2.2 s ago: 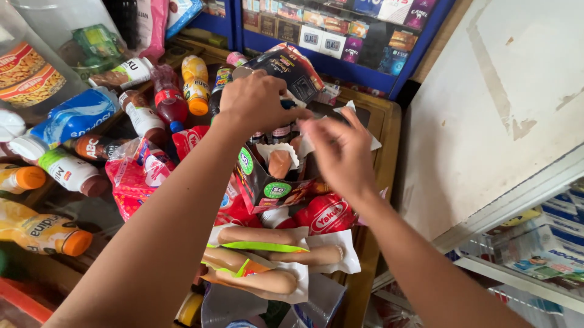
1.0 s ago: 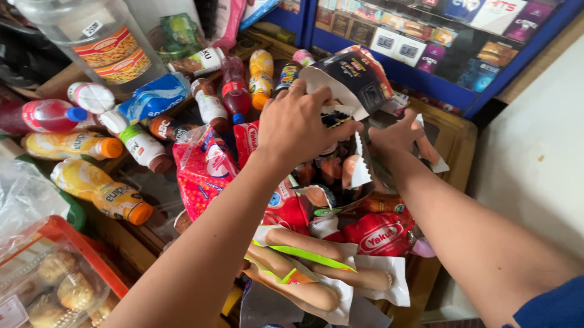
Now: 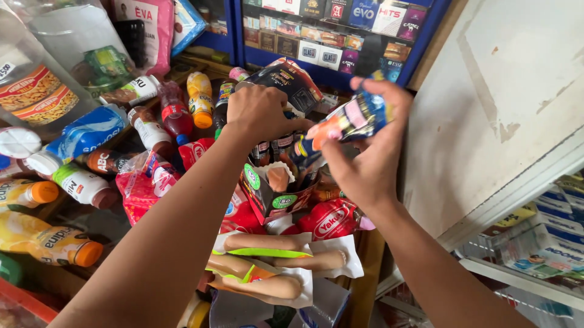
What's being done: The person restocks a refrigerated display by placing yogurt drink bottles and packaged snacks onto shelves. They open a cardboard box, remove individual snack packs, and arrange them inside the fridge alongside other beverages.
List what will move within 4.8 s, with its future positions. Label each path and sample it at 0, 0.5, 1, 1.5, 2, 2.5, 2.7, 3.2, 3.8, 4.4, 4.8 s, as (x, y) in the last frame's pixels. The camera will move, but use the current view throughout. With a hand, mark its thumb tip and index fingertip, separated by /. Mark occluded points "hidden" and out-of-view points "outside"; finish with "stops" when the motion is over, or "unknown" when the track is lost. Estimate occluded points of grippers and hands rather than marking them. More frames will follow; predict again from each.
sausage pack in dark blue and white wrapper: (345, 124) (312, 154) (310, 157) (308, 160) (308, 160) (308, 160) (308, 160) (308, 160) (308, 160) (308, 160) hidden
sausage pack in dark blue and white wrapper: hidden hidden hidden hidden hidden hidden hidden hidden (338, 144) (381, 89) (302, 157)
sausage pack with white serrated edge: (277, 177) (277, 177) (281, 179) (290, 158) (276, 173) stops
left hand: (310, 129)/(279, 113) (304, 126)/(283, 113) (305, 126)/(283, 110) (300, 97)/(291, 106) (295, 93)/(288, 114) (314, 160)/(294, 107) (312, 135)/(292, 106) (345, 149)/(292, 113) (307, 162)/(290, 107) (298, 154)/(282, 110) (289, 141)/(284, 114)
right hand: (329, 134)/(368, 87) (297, 163)/(302, 131) (284, 168)/(284, 164) (301, 126)/(311, 127) (329, 136)/(329, 133) (346, 94)/(333, 102) (360, 103)/(357, 102) (323, 170)/(328, 166) (334, 144)/(337, 134) (410, 77)/(459, 44) (311, 145)/(326, 113)

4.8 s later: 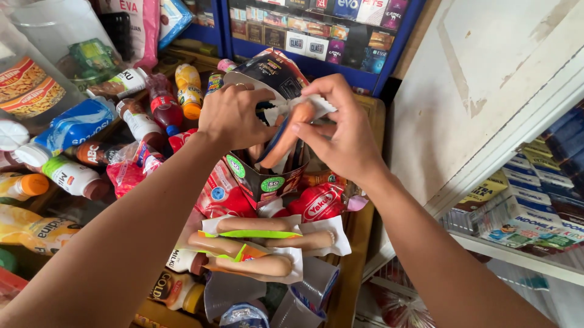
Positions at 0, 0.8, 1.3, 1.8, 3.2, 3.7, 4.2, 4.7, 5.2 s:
sausage pack in dark blue and white wrapper: (287, 135) (277, 152) (282, 149) stops
sausage pack in dark blue and white wrapper: (339, 111) (339, 111) (337, 110) (337, 109) (347, 95) (366, 41) (350, 90) (372, 96) (337, 124)
left hand: (276, 123)/(271, 97) (266, 145)/(275, 92) (289, 135)/(272, 90) (295, 126)/(272, 87) (307, 120)/(283, 79) (297, 125)/(276, 86) (295, 126)/(281, 91) (290, 123)/(284, 90) (286, 121)/(280, 91)
right hand: (295, 122)/(308, 91) (274, 142)/(276, 133) (307, 119)/(304, 112) (332, 107)/(366, 94) (353, 91)/(359, 89) (385, 20)/(401, 7) (377, 52)/(385, 52) (411, 61)/(415, 67) (353, 99)/(361, 103)

